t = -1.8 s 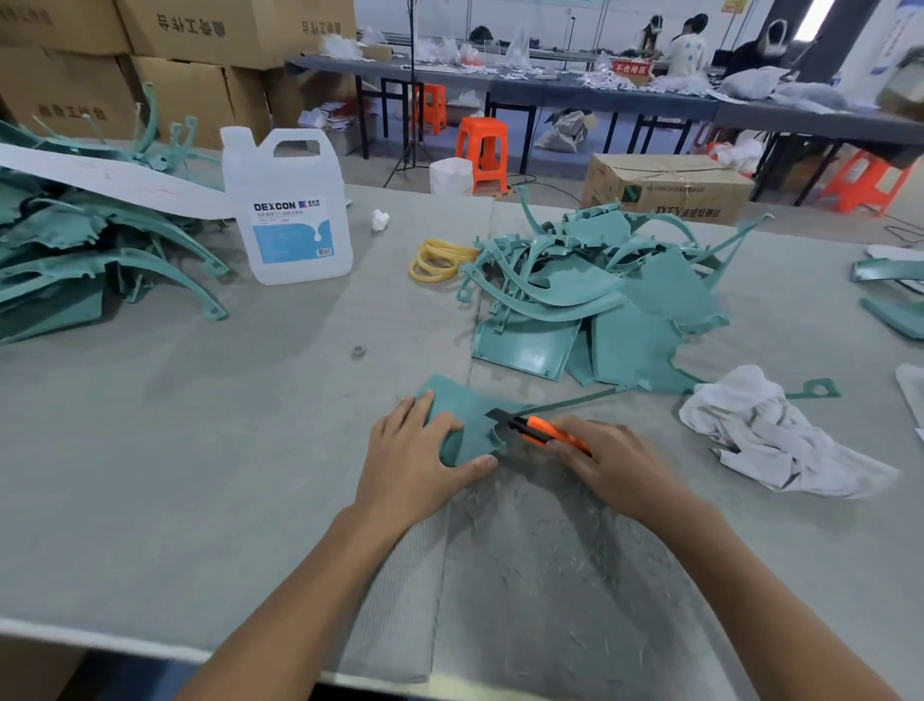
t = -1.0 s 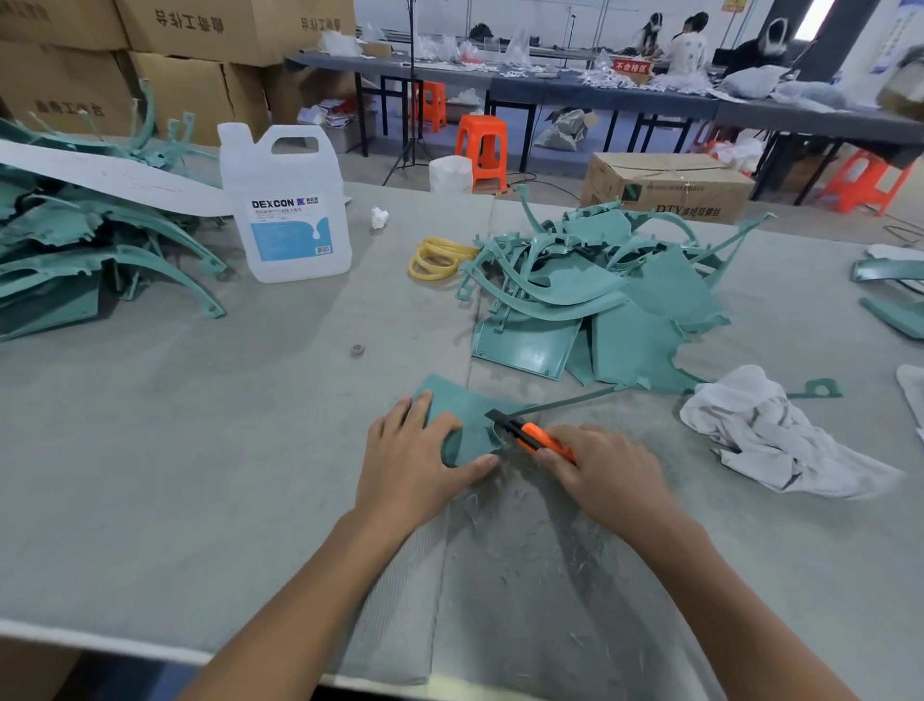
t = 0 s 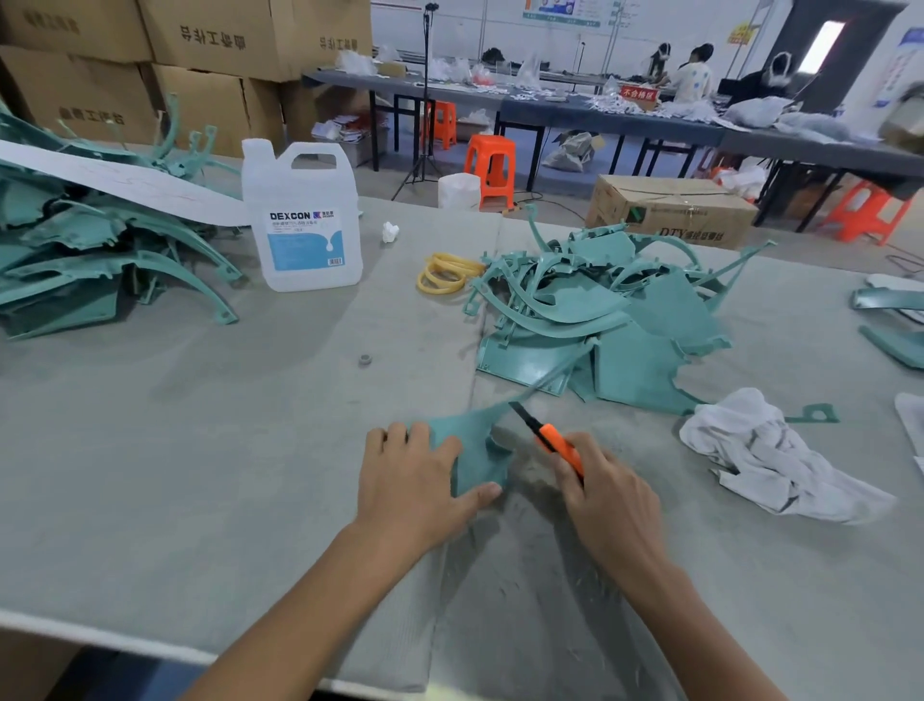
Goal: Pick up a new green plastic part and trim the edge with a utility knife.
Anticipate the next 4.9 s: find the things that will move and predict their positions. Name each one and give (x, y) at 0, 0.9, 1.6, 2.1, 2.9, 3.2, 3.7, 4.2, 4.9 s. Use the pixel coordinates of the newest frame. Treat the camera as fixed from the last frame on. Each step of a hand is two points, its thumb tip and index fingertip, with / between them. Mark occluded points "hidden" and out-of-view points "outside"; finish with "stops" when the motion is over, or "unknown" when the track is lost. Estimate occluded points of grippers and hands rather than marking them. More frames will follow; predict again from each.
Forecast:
green plastic part with curved arm: (474, 448) (480, 513) (481, 528) (488, 529) (488, 526) (489, 525) (489, 525) (487, 524) (382, 466)
orange utility knife: (557, 442) (530, 491) (549, 449) (541, 463) (585, 427) (574, 436) (598, 430) (607, 419) (601, 427)
left hand: (501, 478)/(444, 457) (512, 547)/(465, 459) (519, 563)/(463, 493) (523, 565)/(475, 504) (526, 557)/(482, 488) (524, 558)/(482, 484) (525, 559)/(481, 488) (524, 560)/(479, 481) (501, 553)/(495, 560)
right hand: (554, 454)/(563, 451) (529, 496)/(524, 466) (546, 458)/(545, 438) (538, 474)/(535, 450) (584, 439)/(588, 416) (573, 450)/(573, 422) (593, 442)/(596, 421) (597, 428)/(596, 412) (558, 417)/(561, 436)

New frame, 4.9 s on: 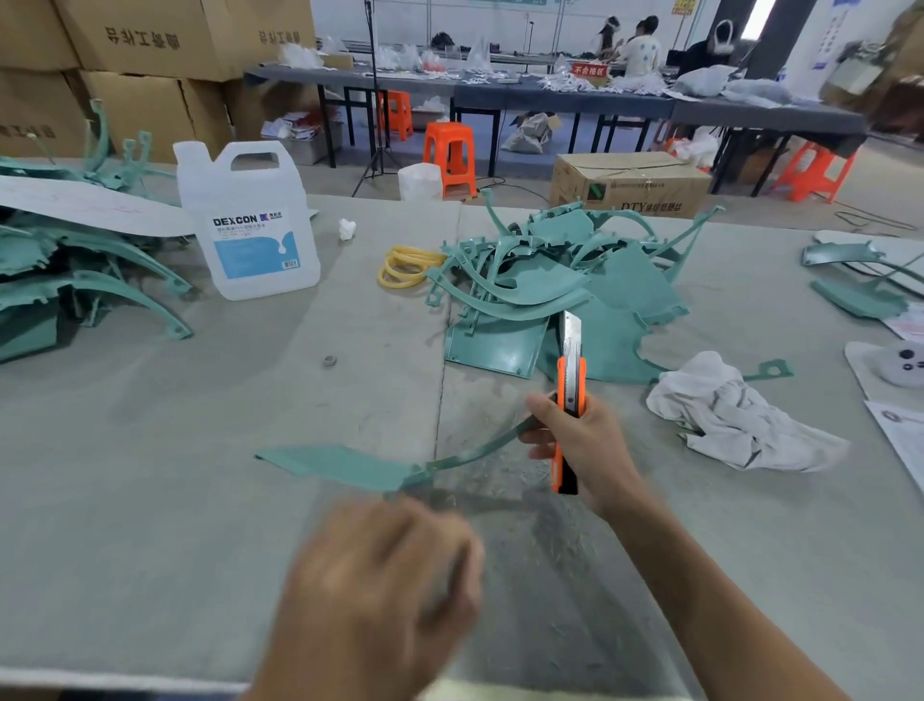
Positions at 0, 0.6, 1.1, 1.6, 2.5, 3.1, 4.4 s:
green plastic part with curved arm: (354, 467) (307, 436) (329, 414) (330, 406) (330, 406) (365, 431) (476, 525)
orange utility knife: (569, 405) (531, 443) (526, 452) (536, 443) (523, 451) (532, 461) (516, 441)
left hand: (468, 541)/(464, 548) (427, 464)/(434, 451) (425, 464)/(425, 454) (425, 464)/(428, 455) (426, 465)/(427, 454) (432, 466)/(432, 476) (487, 436)/(492, 428)
right hand: (526, 399)/(531, 418) (496, 415)/(497, 430) (519, 452)/(505, 431) (528, 438)/(520, 431) (518, 448)/(509, 458) (511, 423)/(507, 441) (480, 419)/(482, 430)

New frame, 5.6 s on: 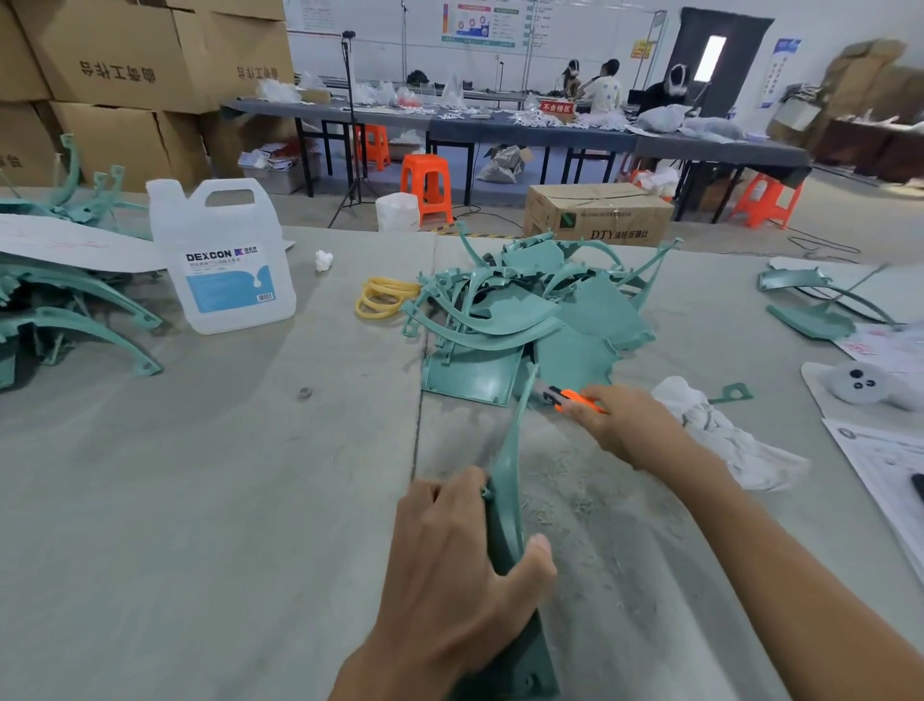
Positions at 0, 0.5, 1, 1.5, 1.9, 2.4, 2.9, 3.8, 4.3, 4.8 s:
green plastic part with curved arm: (502, 528) (500, 509) (451, 530) (431, 552) (415, 518) (386, 464) (380, 453) (370, 467) (382, 466) (399, 479)
orange utility knife: (577, 402) (611, 419) (547, 404) (523, 448) (533, 464) (462, 494) (441, 508) (430, 483) (494, 424) (479, 437)
left hand: (542, 547)/(494, 529) (546, 532)/(489, 505) (488, 558)/(448, 510) (468, 556)/(450, 520) (411, 618)/(403, 509) (358, 496)/(371, 432) (362, 485)/(360, 434) (365, 478)/(377, 444) (370, 488)/(367, 440) (399, 532)/(330, 446)
right hand: (566, 400)/(583, 420) (603, 390)/(594, 424) (536, 403)/(533, 427) (499, 398)/(481, 424) (515, 408)/(520, 431) (453, 503)/(462, 528) (429, 517)/(452, 537) (414, 492)/(433, 520) (472, 415)/(476, 435) (457, 459)/(466, 453)

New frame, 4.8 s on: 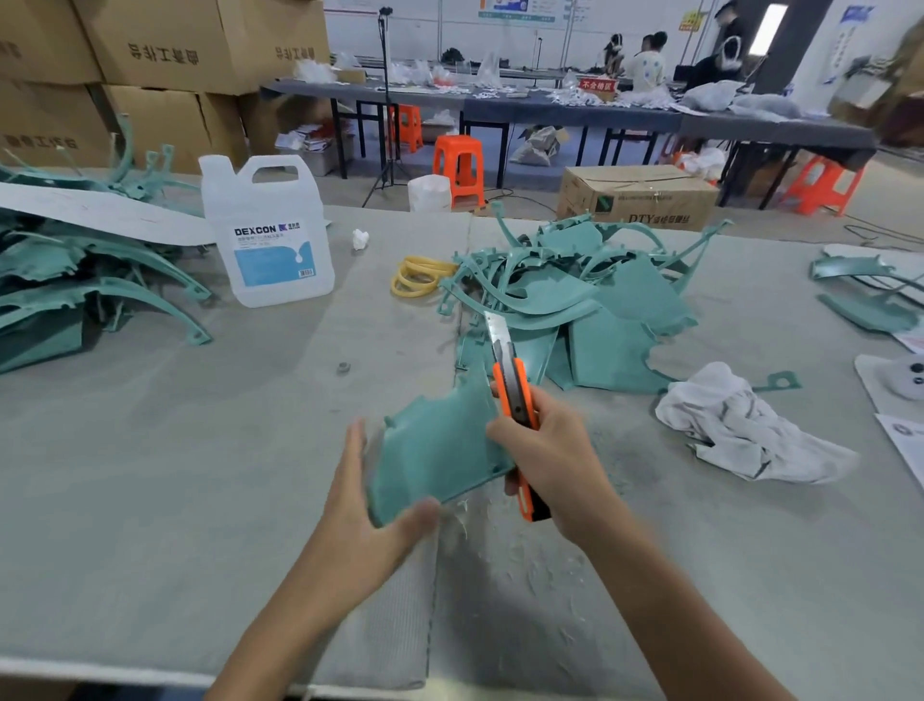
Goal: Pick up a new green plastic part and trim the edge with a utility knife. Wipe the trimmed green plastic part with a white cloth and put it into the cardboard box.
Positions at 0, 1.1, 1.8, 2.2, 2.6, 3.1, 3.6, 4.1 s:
green plastic part with curved arm: (436, 448) (384, 388) (389, 387) (398, 414) (412, 462) (411, 472) (435, 499) (426, 421)
orange utility knife: (515, 412) (477, 508) (482, 496) (553, 443) (644, 493) stops
white cloth: (744, 428) (744, 428) (744, 428) (744, 428) (744, 428) (715, 423) (431, 409) (491, 403)
left hand: (438, 496)/(370, 414) (345, 431)/(366, 450) (350, 435)/(362, 482) (353, 448)/(376, 492) (361, 469)/(393, 484) (382, 495)/(391, 490) (418, 433)/(459, 426) (400, 429)/(432, 420)
right hand: (493, 431)/(501, 427) (455, 516)/(445, 493) (457, 502)/(449, 489) (541, 448)/(536, 434) (623, 446)/(632, 440) (722, 437)/(737, 444) (424, 435)/(418, 394) (482, 430)/(470, 413)

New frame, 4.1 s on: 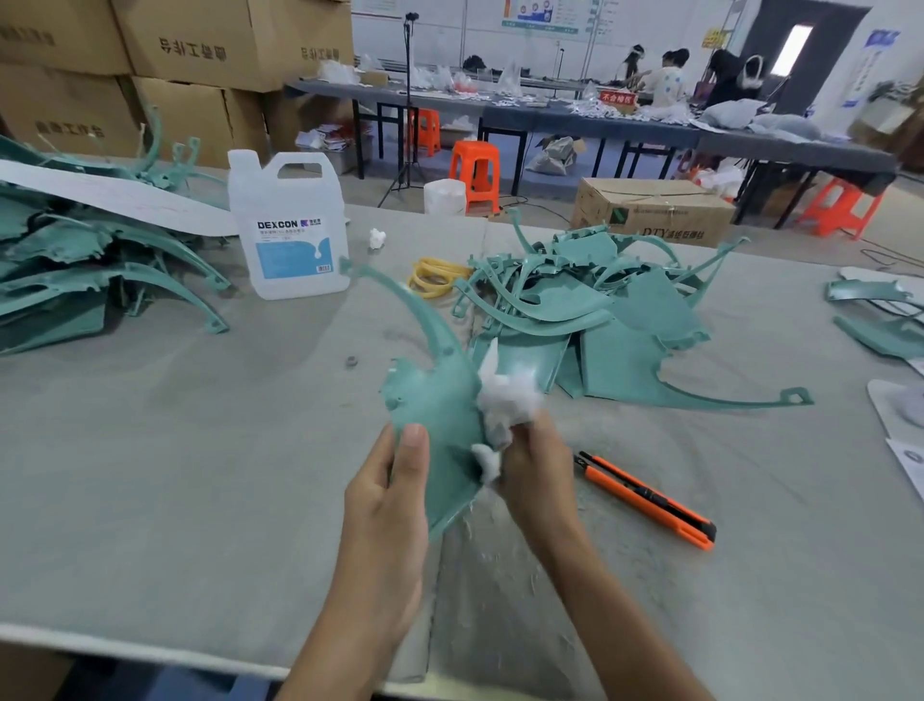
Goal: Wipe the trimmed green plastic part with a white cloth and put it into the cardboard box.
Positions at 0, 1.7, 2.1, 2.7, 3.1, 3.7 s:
green plastic part with curved arm: (440, 419) hidden hidden (396, 514) (467, 575) (446, 559)
white cloth: (505, 405) hidden hidden (546, 404) (473, 324) (563, 308)

